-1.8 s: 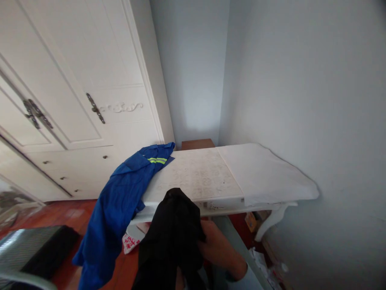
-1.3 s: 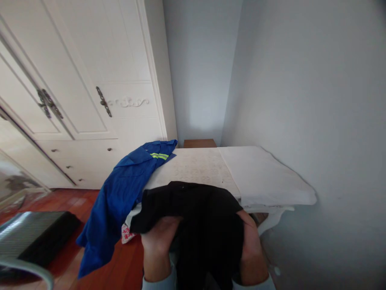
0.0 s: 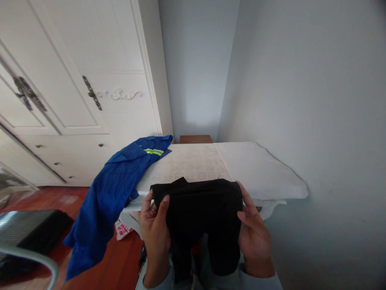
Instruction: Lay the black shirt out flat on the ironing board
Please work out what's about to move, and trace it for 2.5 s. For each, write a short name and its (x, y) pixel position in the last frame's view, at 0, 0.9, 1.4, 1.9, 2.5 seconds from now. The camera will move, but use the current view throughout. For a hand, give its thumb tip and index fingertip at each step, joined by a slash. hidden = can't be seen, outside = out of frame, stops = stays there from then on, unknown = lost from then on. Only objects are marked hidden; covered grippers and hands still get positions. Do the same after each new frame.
black shirt: (199, 216) (183, 217) (182, 225) (191, 229) (181, 220)
left hand: (168, 195)/(155, 188) (148, 201)/(131, 199) (166, 199)/(151, 192) (185, 206)/(177, 195) (221, 236)/(227, 222)
right hand: (238, 211)/(238, 185) (225, 204)/(224, 199) (219, 210)/(217, 205) (200, 227)/(200, 200) (213, 228)/(209, 206)

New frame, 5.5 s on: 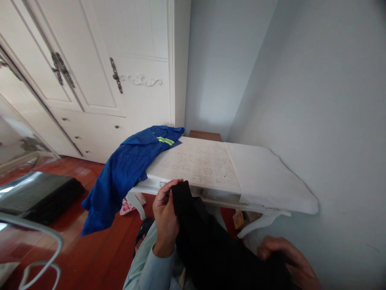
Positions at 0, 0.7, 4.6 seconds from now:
black shirt: (217, 254) (205, 251) (204, 165)
left hand: (176, 188)/(176, 183) (192, 198)/(202, 195) (147, 93)/(152, 87)
right hand: (270, 252)/(255, 234) (200, 238)/(194, 228) (295, 100)/(297, 110)

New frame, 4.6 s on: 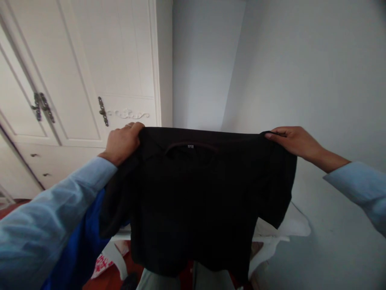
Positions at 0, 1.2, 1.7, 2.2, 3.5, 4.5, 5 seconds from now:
black shirt: (194, 201) (194, 203) (194, 201) (194, 207) (194, 209) (192, 204) (193, 211)
left hand: (135, 134)/(140, 128) (186, 168)/(184, 164) (186, 170)/(187, 170) (182, 171)/(183, 168) (180, 170)/(177, 165) (128, 169)/(130, 172) unknown
right hand: (262, 135)/(266, 141) (217, 167)/(212, 162) (209, 166)/(206, 166) (214, 171)/(206, 167) (209, 170)/(209, 168) (250, 190)/(252, 186) (267, 172)/(264, 171)

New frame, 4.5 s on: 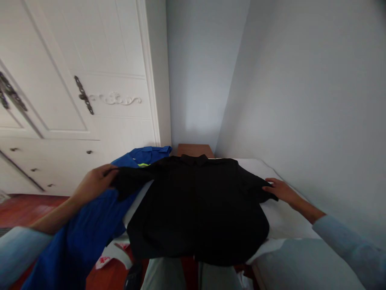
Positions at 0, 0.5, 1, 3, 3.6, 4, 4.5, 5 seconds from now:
black shirt: (197, 206) (196, 207) (196, 206) (192, 199) stops
right hand: (262, 187)/(263, 182) (282, 166)/(278, 164) (240, 167)/(240, 160) unknown

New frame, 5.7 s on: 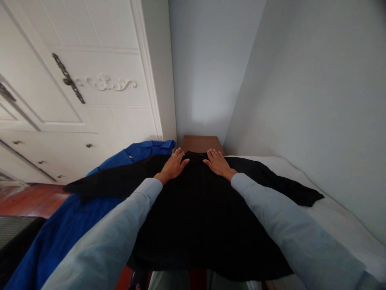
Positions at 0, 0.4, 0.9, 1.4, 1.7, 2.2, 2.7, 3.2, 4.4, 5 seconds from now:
black shirt: (200, 209) (201, 214) (201, 218) (205, 221) (211, 237) (211, 223) (213, 238) (213, 249) (210, 240) (205, 217)
left hand: (189, 161)/(185, 153) (174, 203)/(175, 184) (173, 206)/(175, 186) (174, 203)/(174, 186) (135, 229)/(139, 213) (128, 272)/(126, 262) (123, 282)/(117, 267) (106, 281)/(117, 270) (195, 202)/(189, 183) (187, 197)/(184, 182)
right hand: (203, 160)/(207, 152) (219, 190)/(217, 176) (228, 200)/(227, 184) (243, 243)/(235, 215) (300, 276)/(291, 250) outside/(282, 277) outside outside (299, 194)/(294, 191) (298, 164)/(292, 166)

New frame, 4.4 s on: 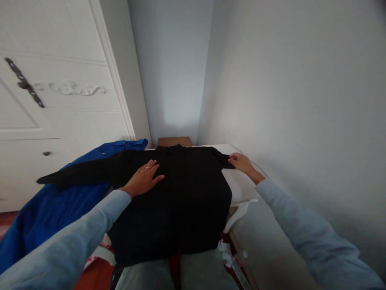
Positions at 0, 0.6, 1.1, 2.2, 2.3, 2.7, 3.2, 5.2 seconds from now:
black shirt: (175, 200) (174, 190) (174, 187) (174, 187) (174, 186) (174, 187) (174, 186) hidden
right hand: (230, 160)/(229, 160) (233, 145)/(232, 147) (226, 140)/(227, 138) (211, 148)/(207, 147) (211, 148)/(208, 148) (213, 146)/(211, 146) (233, 148)/(236, 148) unknown

